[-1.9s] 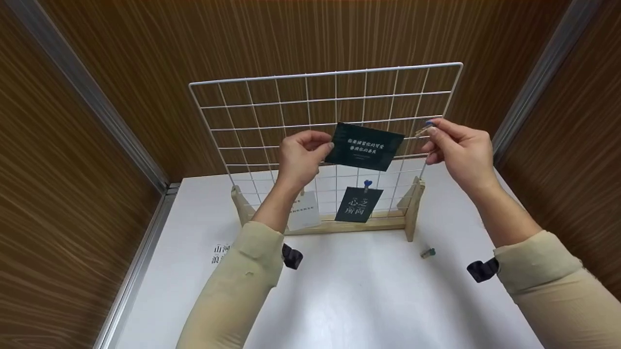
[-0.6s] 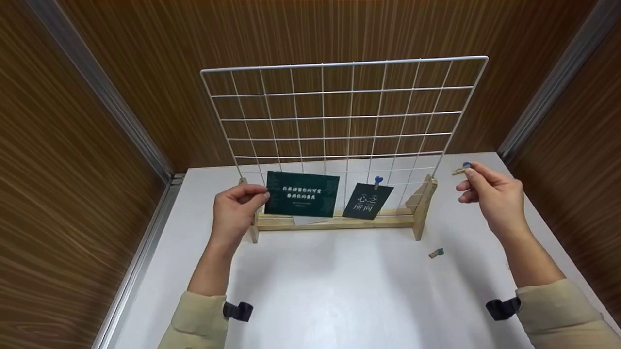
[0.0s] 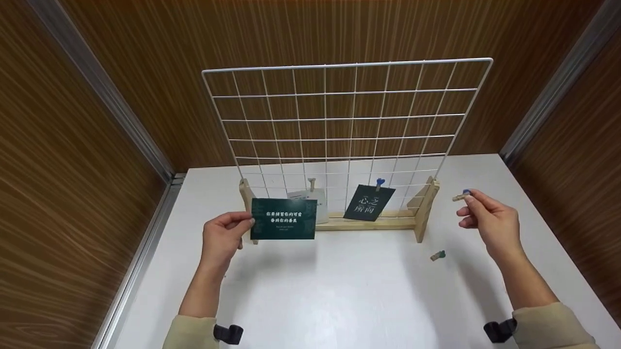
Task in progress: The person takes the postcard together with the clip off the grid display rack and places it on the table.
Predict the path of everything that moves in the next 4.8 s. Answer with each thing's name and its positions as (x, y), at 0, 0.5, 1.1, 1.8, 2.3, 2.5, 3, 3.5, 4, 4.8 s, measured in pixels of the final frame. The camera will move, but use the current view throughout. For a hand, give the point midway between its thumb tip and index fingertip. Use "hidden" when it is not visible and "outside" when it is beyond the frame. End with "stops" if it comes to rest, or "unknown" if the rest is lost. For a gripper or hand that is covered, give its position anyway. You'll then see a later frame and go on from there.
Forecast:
wide dark green postcard with small text: (283, 219) (279, 233) (280, 246) (283, 256) (282, 259) stops
wooden clip with blue heart: (462, 196) (457, 216) (451, 230) (443, 240) (440, 243) (440, 244) (438, 244) stops
left hand: (257, 215) (254, 230) (257, 243) (260, 253) (262, 256) stops
right hand: (469, 192) (466, 212) (460, 225) (453, 236) (449, 238) stops

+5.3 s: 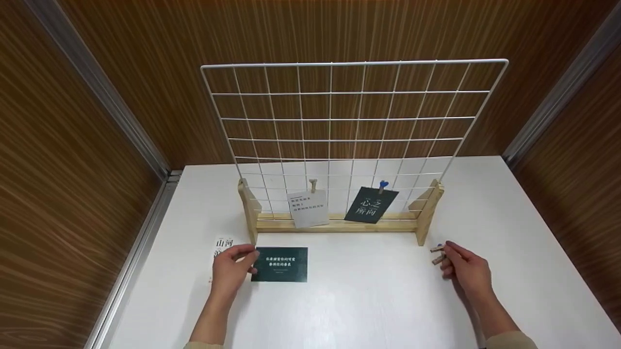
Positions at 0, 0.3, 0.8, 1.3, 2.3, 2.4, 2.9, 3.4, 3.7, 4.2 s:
left hand: (262, 247) (272, 233) (281, 214) (288, 203) (292, 195) stops
right hand: (450, 242) (451, 243) (454, 243) (461, 230) (388, 190) (383, 187) (348, 184) (329, 184) (323, 183) (319, 184)

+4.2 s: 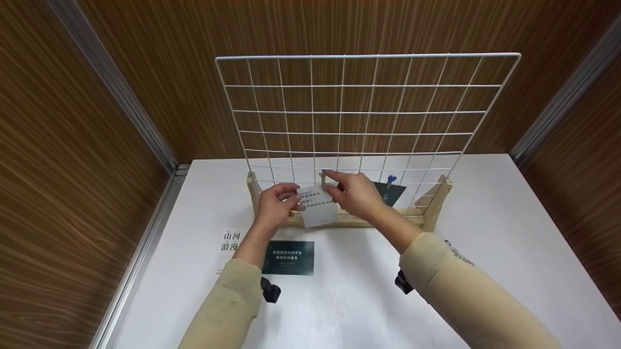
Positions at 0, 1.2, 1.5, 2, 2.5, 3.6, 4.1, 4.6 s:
white postcard with lines of small text: (318, 206) (318, 205) (318, 205) (318, 204) (318, 205) (319, 212) (317, 218) (322, 225)
wooden clip with white heart: (323, 179) (322, 179) (322, 180) (323, 181) (323, 181) (329, 183) (334, 186) (350, 189)
left hand: (305, 190) (305, 190) (305, 190) (305, 189) (304, 189) (306, 194) (304, 198) (308, 205)
right hand: (327, 178) (325, 176) (325, 176) (325, 176) (326, 177) (331, 178) (339, 181) (354, 184)

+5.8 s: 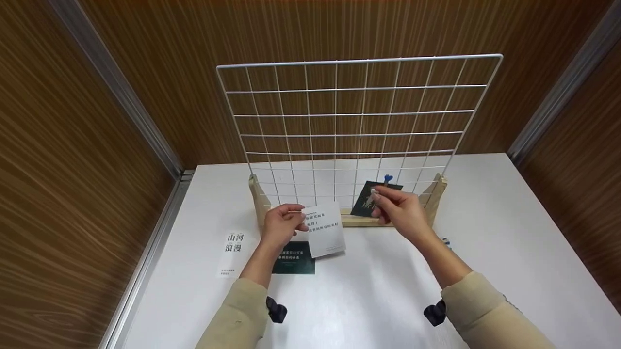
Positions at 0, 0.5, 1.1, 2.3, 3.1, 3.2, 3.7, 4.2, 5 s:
white postcard with lines of small text: (324, 230) (324, 232) (327, 237) (335, 244) (337, 248) (337, 249) (339, 252) stops
wooden clip with white heart: (372, 198) (385, 203) (411, 214) (445, 231) (455, 241) (456, 242) (457, 242) (458, 242) (463, 241)
left hand: (309, 209) (309, 211) (313, 216) (320, 222) (322, 223) (323, 224) stops
right hand: (378, 192) (391, 196) (419, 209) (453, 226) (464, 236) (464, 237) (465, 238) (465, 239) (472, 238)

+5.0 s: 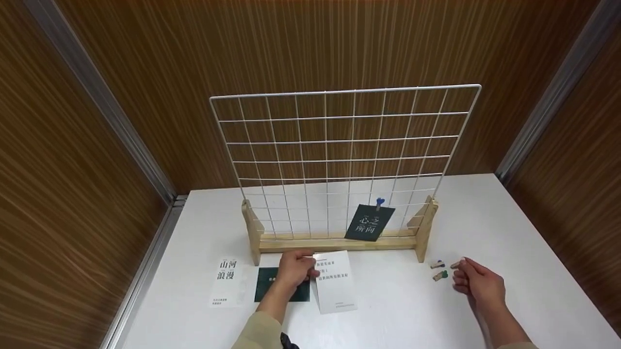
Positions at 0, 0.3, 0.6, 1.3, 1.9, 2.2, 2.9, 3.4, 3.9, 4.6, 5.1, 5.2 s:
left hand: (319, 253) (320, 254) (320, 254) (319, 254) (321, 243) (328, 235) (350, 216) (366, 208) (372, 206) stops
right hand: (467, 260) (467, 260) (467, 260) (470, 260) (471, 259) (473, 257) (461, 227) (433, 211) (406, 203) (389, 200) stops

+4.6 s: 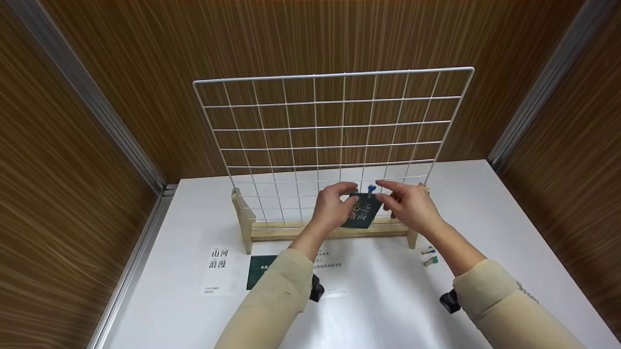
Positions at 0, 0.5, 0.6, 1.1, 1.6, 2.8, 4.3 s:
wooden clip with blue heart: (371, 191) (371, 191) (371, 191) (370, 191) (370, 192) (374, 195) (401, 200)
right hand: (382, 188) (378, 187) (378, 186) (377, 185) (375, 186) (381, 190) (409, 196)

